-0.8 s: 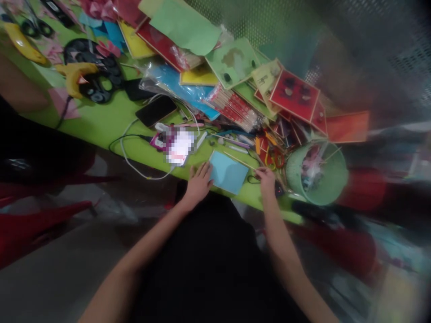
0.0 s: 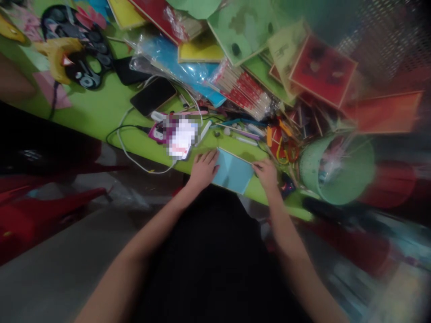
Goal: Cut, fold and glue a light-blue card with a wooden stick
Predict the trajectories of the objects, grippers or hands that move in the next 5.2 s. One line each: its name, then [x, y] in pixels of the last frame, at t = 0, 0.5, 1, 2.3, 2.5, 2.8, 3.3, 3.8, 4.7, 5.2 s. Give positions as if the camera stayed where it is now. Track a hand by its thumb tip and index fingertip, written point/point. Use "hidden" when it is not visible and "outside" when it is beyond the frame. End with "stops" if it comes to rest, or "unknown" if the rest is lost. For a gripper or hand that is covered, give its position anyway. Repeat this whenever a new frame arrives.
thin wooden stick: [236, 156] [235, 157] [239, 158] [244, 157] [249, 160] [223, 160] [210, 166] [207, 164] [223, 171] [223, 174]
orange-handled cutters: [270, 136] [270, 136] [270, 136] [270, 136] [270, 136] [270, 136] [270, 136] [275, 127] [256, 164] [256, 166]
left hand: [218, 165]/[220, 152] [218, 164]/[220, 150] [219, 162]/[221, 149] [220, 161]/[222, 146] [235, 161]/[239, 149] [252, 167]/[252, 166] [240, 166]/[240, 168] [235, 156]/[234, 159] [247, 158]/[246, 160] [247, 161]/[247, 163]
right hand: [253, 164]/[250, 164] [252, 164]/[249, 164] [257, 169]/[257, 161] [266, 166]/[265, 167] [270, 165]/[268, 167] [257, 166]/[257, 167] [268, 145]/[269, 141] [273, 132]/[283, 124] [252, 175]/[248, 158] [251, 177]/[249, 162]

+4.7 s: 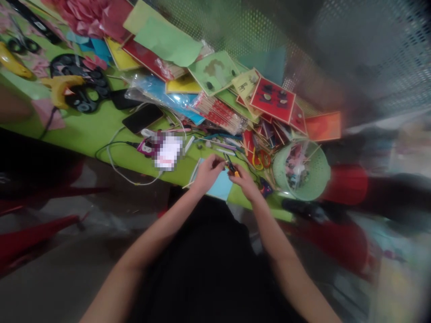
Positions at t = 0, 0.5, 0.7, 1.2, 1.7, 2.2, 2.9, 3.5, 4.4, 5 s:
thin wooden stick: [204, 175] [204, 178] [204, 179] [206, 179] [208, 181] [208, 181] [203, 174] [213, 172] [212, 165] [214, 164]
orange-handled cutters: [232, 168] [232, 170] [232, 171] [235, 171] [236, 174] [236, 174] [250, 140] stops
left hand: [223, 163]/[223, 164] [224, 165]/[224, 167] [224, 166]/[224, 168] [222, 172]/[219, 174] [224, 173]/[221, 177] [224, 174]/[222, 178] [212, 171]/[217, 170] [220, 172]/[227, 167] [197, 163]/[197, 162] [199, 160]/[200, 161]
right hand: [229, 177]/[226, 164] [228, 179]/[227, 167] [227, 181]/[225, 170] [232, 180]/[228, 171] [232, 182]/[228, 173] [232, 183]/[229, 175] [247, 144]/[256, 138] [228, 174]/[226, 174] [228, 171]/[226, 173] [227, 170]/[226, 172]

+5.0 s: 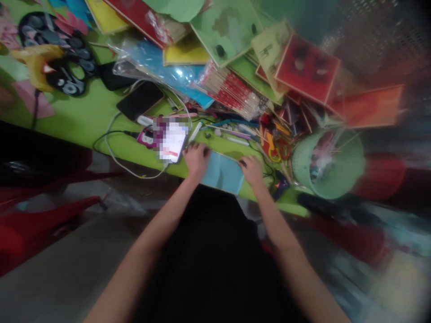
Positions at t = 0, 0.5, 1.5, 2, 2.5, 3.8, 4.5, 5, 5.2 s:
thin wooden stick: [224, 155] [229, 153] [224, 149] [224, 151] [223, 155] [235, 152] [236, 144] [240, 147] [240, 147]
left hand: [208, 150]/[208, 151] [207, 151]/[207, 151] [205, 153]/[206, 152] [205, 153]/[207, 152] [205, 153]/[207, 151] [207, 151]/[207, 151] [204, 156]/[204, 151] stops
right hand: [239, 162]/[237, 163] [252, 167]/[249, 166] [244, 151]/[242, 152] [242, 153]/[240, 155] [241, 158]/[239, 159] [257, 162]/[253, 161] [256, 157]/[254, 154] [277, 187]/[283, 187] [278, 186]/[280, 187]

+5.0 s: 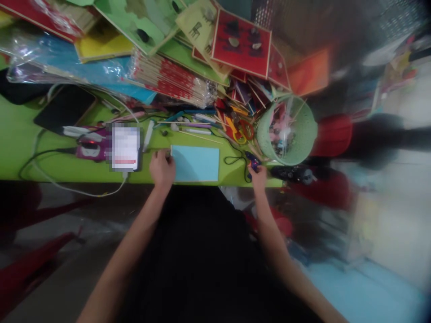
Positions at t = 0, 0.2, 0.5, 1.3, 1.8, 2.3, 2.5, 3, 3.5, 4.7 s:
small blue glue gun: [254, 162] [255, 163] [253, 163] [195, 154] [185, 153] stops
right hand: [250, 167]/[256, 166] [250, 166]/[252, 167] [246, 169]/[250, 167] [194, 160]/[196, 158] [186, 157]/[194, 162] stops

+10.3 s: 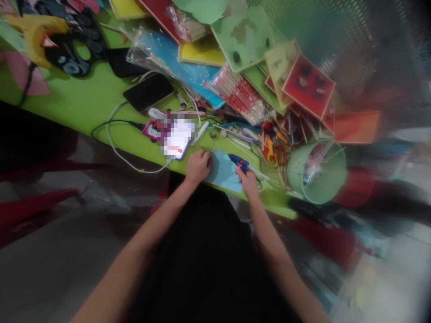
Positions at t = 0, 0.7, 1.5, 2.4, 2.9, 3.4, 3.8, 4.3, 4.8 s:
small blue glue gun: [240, 162] [238, 162] [243, 166] [243, 165] [245, 166] stops
right hand: [236, 166]/[237, 174] [234, 165]/[235, 174] [239, 168]/[240, 177] [240, 168]/[240, 178] [241, 170]/[242, 178] [243, 170]/[240, 176] [241, 169]/[241, 177] [242, 170]/[242, 179] [243, 172]/[243, 181]

